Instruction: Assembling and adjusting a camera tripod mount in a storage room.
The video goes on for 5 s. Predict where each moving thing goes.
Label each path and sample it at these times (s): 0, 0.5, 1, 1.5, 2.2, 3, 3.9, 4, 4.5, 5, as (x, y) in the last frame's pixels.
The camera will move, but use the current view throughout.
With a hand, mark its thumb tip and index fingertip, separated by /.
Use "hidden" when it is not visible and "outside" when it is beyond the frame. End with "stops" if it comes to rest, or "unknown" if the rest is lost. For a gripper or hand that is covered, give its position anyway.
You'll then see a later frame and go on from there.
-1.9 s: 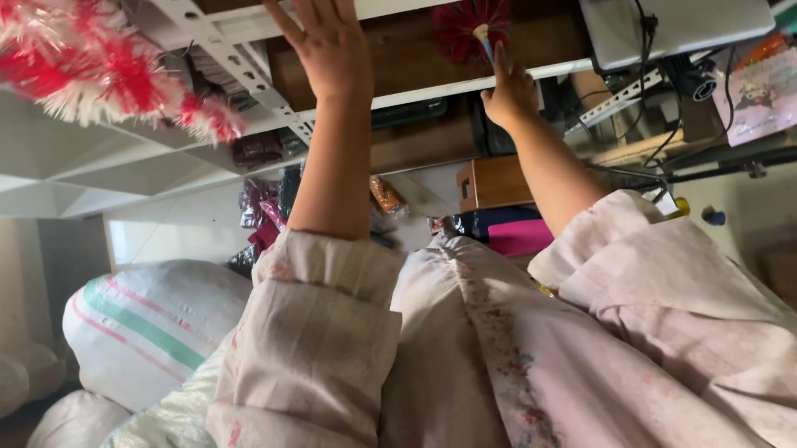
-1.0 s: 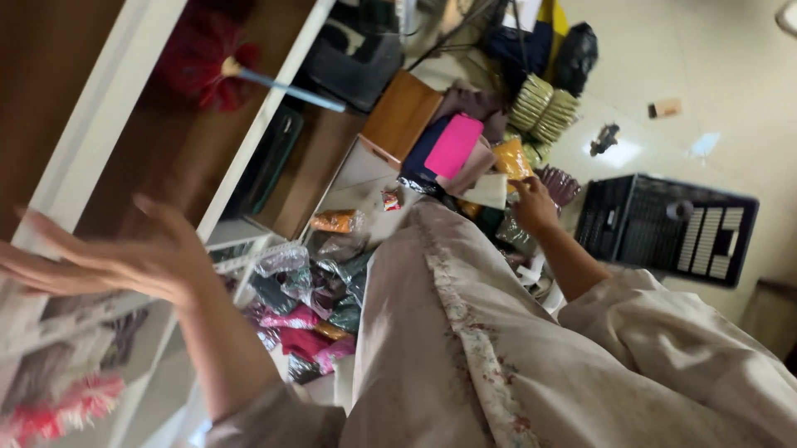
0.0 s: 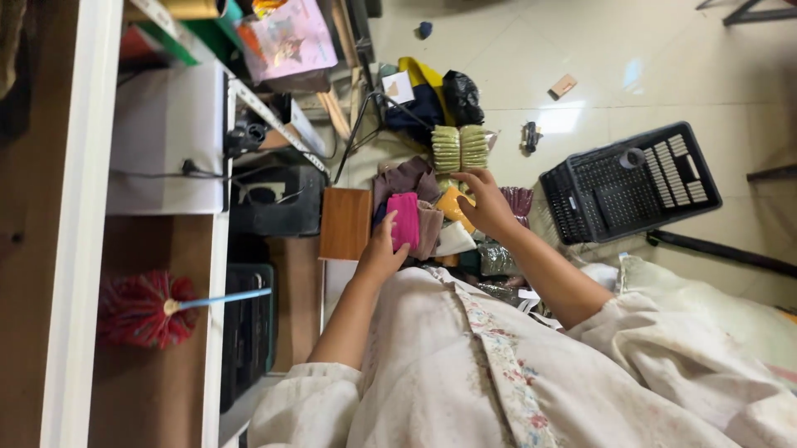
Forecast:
black tripod stand: (365, 56) (365, 56) (365, 56) (365, 56) (365, 56) outside (346, 32) (344, 28) (350, 56) (357, 53)
black phone holder clamp: hidden hidden hidden hidden outside outside (361, 68) (360, 69) (362, 79) (364, 81)
left hand: (407, 244)/(394, 210) (416, 238)/(411, 208) (413, 234)/(409, 212) (410, 237)/(405, 215) (329, 55)/(305, 25) (313, 28)/(296, 9) (372, 86)/(356, 42) (368, 86)/(353, 40) (372, 94)/(353, 50) (371, 100)/(354, 54)
right hand: (458, 200)/(451, 175) (471, 201)/(468, 183) (464, 207)/(460, 191) (460, 214)/(453, 197) (417, 200)/(406, 179) (458, 99)/(453, 80) (396, 43)/(391, 51) (398, 48)/(387, 49) (400, 52)/(393, 43) (393, 62)/(394, 57)

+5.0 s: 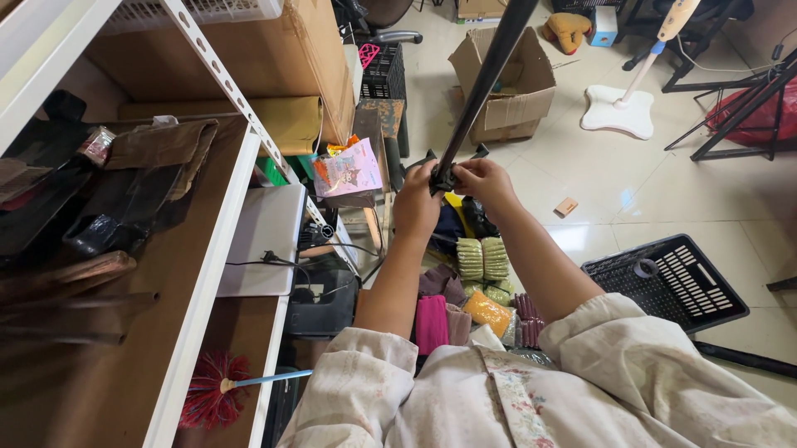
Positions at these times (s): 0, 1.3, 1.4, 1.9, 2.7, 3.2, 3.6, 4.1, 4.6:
black tripod stand: (451, 152) (457, 157) (456, 158) (455, 161) (449, 165) (447, 146) (456, 133) (449, 115) (427, 101)
black phone holder clamp: (440, 178) (439, 183) (438, 182) (438, 181) (438, 185) (423, 169) (419, 177) (391, 177) (388, 193)
left hand: (442, 192)/(434, 160) (444, 194)/(436, 165) (445, 194)/(437, 164) (445, 191)/(436, 162) (436, 199)/(438, 166) (430, 180)/(416, 146) (406, 151)/(399, 135) (378, 165)/(365, 150) (380, 189)/(372, 175)
right hand: (458, 168)/(457, 166) (459, 162)/(456, 171) (459, 162)/(455, 168) (471, 179)/(463, 171) (456, 189)/(456, 188) (438, 146)/(430, 152) (456, 131)/(434, 131) (467, 92)/(448, 109) (424, 98)/(439, 58)

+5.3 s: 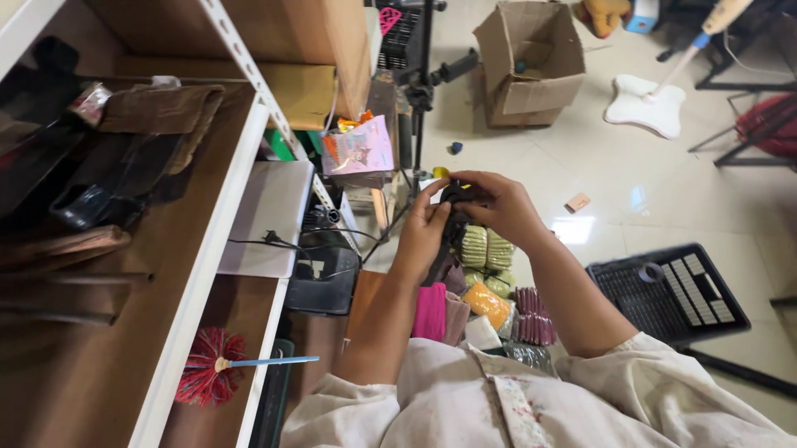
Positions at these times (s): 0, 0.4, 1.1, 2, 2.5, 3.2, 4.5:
black phone holder clamp: (453, 217) (478, 226) (467, 277) (458, 287) (469, 282) (462, 290) (457, 300)
left hand: (450, 206)/(447, 180) (475, 228)/(472, 209) (481, 237)/(480, 229) (450, 246)/(457, 237) (479, 261)/(471, 221) (474, 273)/(477, 239) (464, 271)/(474, 241)
right hand: (464, 207)/(455, 174) (486, 228)/(484, 200) (497, 251)/(491, 233) (471, 272)/(469, 242) (489, 256)/(485, 242) (502, 251)/(491, 240) (493, 253)/(478, 241)

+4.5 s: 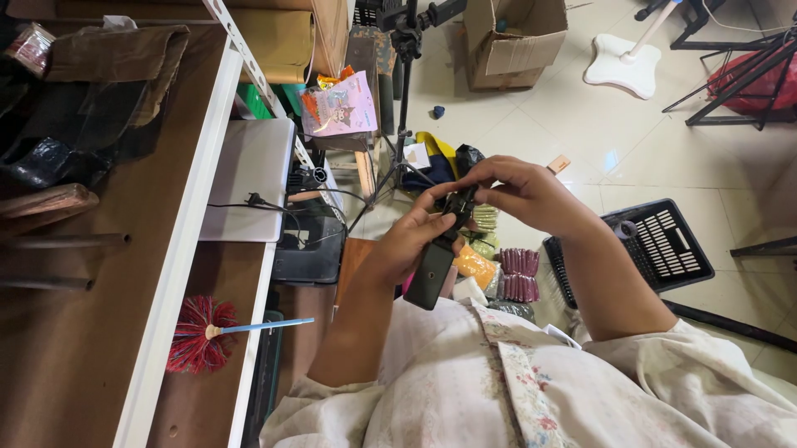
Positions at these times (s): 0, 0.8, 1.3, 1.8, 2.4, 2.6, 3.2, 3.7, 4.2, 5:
black phone holder clamp: (443, 245) (450, 249) (449, 249) (447, 250) (373, 312) (349, 350) (319, 390) (290, 339) (259, 355) (237, 261)
left hand: (451, 216)/(460, 187) (461, 231)/(470, 201) (458, 228)/(472, 199) (454, 222)/(475, 198) (363, 290)/(382, 246) (340, 322)/(339, 277) (309, 372)/(301, 324) (308, 363)/(253, 346) (287, 370)/(210, 354) (267, 279)/(180, 245)
right hand: (479, 196)/(464, 185) (497, 209)/(495, 202) (492, 206)/(485, 205) (496, 184)/(469, 172) (404, 242)/(390, 238) (366, 265)/(325, 271) (328, 315)/(322, 312) (312, 287)/(309, 283) (293, 302)/(267, 288) (261, 239)/(237, 210)

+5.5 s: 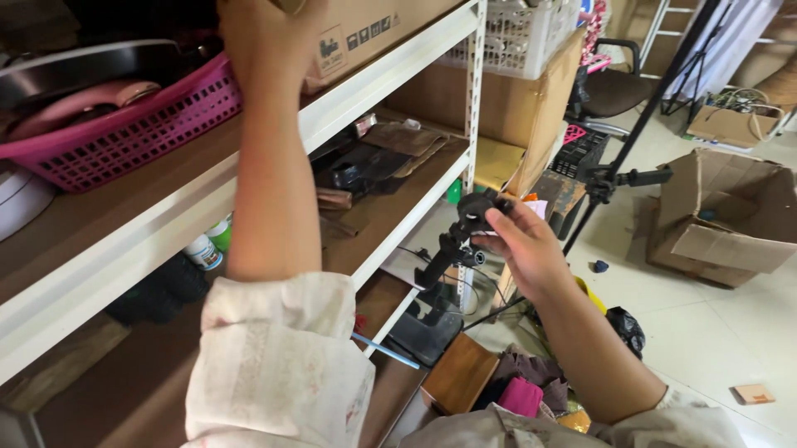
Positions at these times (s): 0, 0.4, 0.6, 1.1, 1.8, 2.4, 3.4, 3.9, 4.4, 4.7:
black phone holder clamp: (458, 239) (472, 241) (476, 240) (494, 244) (666, 290) (621, 237) (563, 366) (537, 376) (487, 388) (497, 390)
flat Advan cardboard box: (367, 31) (365, 34) (363, 36) (354, 148) (505, 236) (577, 272) (519, 329) (486, 309) (475, 310) (480, 318)
right hand: (496, 213)/(487, 199) (509, 218)/(500, 205) (513, 221)/(505, 205) (522, 217)/(508, 210) (719, 252)/(701, 254) (588, 258)/(598, 194) (507, 386)/(514, 366) (483, 388)/(488, 374) (472, 394)/(477, 373) (501, 344)/(496, 366)

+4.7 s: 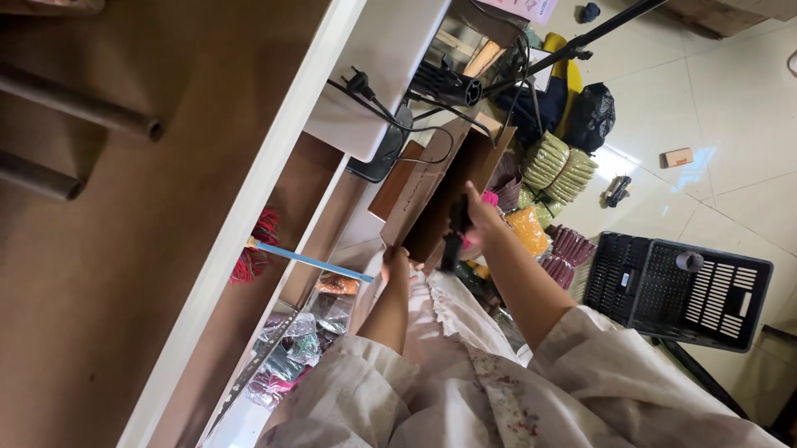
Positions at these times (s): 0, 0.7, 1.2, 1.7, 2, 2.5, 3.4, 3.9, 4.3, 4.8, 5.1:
black tripod stand: (600, 31) (600, 31) outside outside outside outside hidden hidden outside outside outside
flat Advan cardboard box: (446, 193) (496, 184) stops
left hand: (404, 249)/(402, 247) (426, 220)/(388, 206) (528, 165)/(528, 141) (529, 157)/(534, 141) (549, 149)/(557, 129) (611, 68)/(619, 40) outside outside outside outside outside
right hand: (467, 182)/(457, 205) (492, 157)/(486, 150) outside outside outside outside unknown

